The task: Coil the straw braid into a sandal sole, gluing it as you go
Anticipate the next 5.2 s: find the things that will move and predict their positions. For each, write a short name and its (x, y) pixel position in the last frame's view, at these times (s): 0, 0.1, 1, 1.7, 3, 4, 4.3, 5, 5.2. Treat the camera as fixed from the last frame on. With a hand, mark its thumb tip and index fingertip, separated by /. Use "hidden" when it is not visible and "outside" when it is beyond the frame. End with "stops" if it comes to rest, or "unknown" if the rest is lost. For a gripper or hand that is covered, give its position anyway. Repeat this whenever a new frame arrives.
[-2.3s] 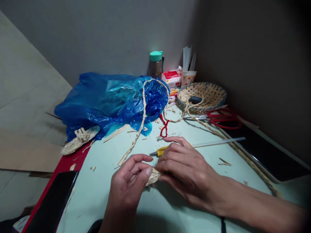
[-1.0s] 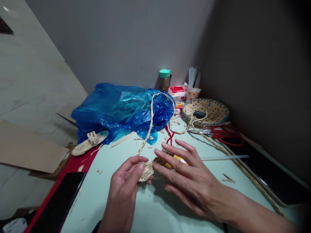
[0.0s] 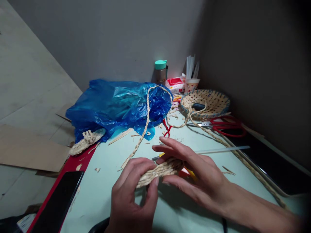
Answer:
coiled straw sandal sole: (158, 172) (159, 173) (137, 165) (148, 164) (158, 170) (166, 174) (163, 173) (169, 181) (167, 180)
left hand: (152, 175)/(157, 169) (152, 176)/(157, 171) (133, 169)/(135, 169) (143, 170)/(145, 169) (151, 176)/(152, 176) (158, 179)/(160, 179) (155, 176)/(160, 176) (167, 176)/(168, 178) (168, 179)/(170, 177)
right hand: (167, 178)/(162, 139) (167, 180)/(163, 139) (170, 151)/(173, 163) (171, 162)/(182, 183) (178, 148)/(174, 158) (169, 166)/(170, 179) (166, 164)/(169, 176) (165, 169)/(176, 171) (164, 162)/(171, 169)

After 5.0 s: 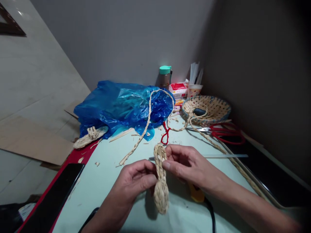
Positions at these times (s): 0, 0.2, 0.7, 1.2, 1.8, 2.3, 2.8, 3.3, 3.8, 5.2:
coiled straw sandal sole: (161, 178) (160, 177) (154, 171) (155, 180) (154, 172) (158, 184) (160, 190) (163, 158) (165, 161) (145, 209)
left hand: (160, 174)/(161, 176) (160, 176)/(163, 175) (155, 168)/(160, 163) (159, 174)/(157, 182) (157, 169)/(161, 170) (161, 178)/(166, 175) (166, 189)/(169, 183) (127, 149)/(128, 148) (118, 154)/(124, 150) unknown
right hand: (157, 165)/(169, 169) (157, 159)/(164, 167) (155, 165)/(161, 171) (155, 171)/(163, 173) (154, 168)/(159, 168) (155, 187)/(151, 175) (161, 203)/(159, 184) (166, 161)/(162, 155) (168, 162)/(161, 149) (149, 224)/(149, 203)

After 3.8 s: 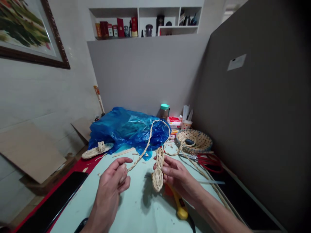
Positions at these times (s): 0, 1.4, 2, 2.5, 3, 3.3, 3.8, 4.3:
coiled straw sandal sole: (159, 170) (141, 207) (139, 212) (141, 203) (142, 198) (142, 197) (146, 196) (151, 213)
right hand: (161, 169)/(157, 162) (143, 220)/(144, 202) (138, 226)/(140, 205) (140, 206)/(143, 192) (144, 193)/(144, 204) (142, 194)/(143, 200) (144, 186)/(154, 198) (149, 187)/(145, 176)

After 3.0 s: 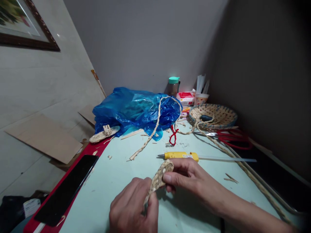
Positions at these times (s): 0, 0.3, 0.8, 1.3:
coiled straw sandal sole: (158, 181) (157, 179) (162, 178) (172, 198)
left hand: (147, 187)/(156, 185) (148, 186)/(157, 188) (154, 187)/(162, 182) (161, 182)/(164, 185)
right hand: (161, 177)/(161, 187) (159, 179)/(159, 183) (160, 169)/(172, 181) (167, 171)/(159, 158)

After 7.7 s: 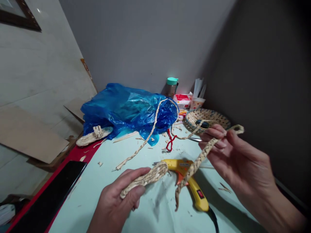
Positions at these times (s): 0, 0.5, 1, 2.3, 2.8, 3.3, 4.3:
coiled straw sandal sole: (146, 179) (155, 190) (169, 205) (171, 201) (175, 199) (168, 195) (171, 197)
long straw braid: (210, 145) (219, 147) (203, 144) (240, 150) (240, 151) (245, 153) (252, 159)
right hand: (227, 135)/(218, 128) (227, 142)/(225, 133) (201, 144)/(205, 158) (188, 193)/(181, 196) (191, 194)/(179, 194) (187, 197)/(172, 191) (186, 197)/(171, 183)

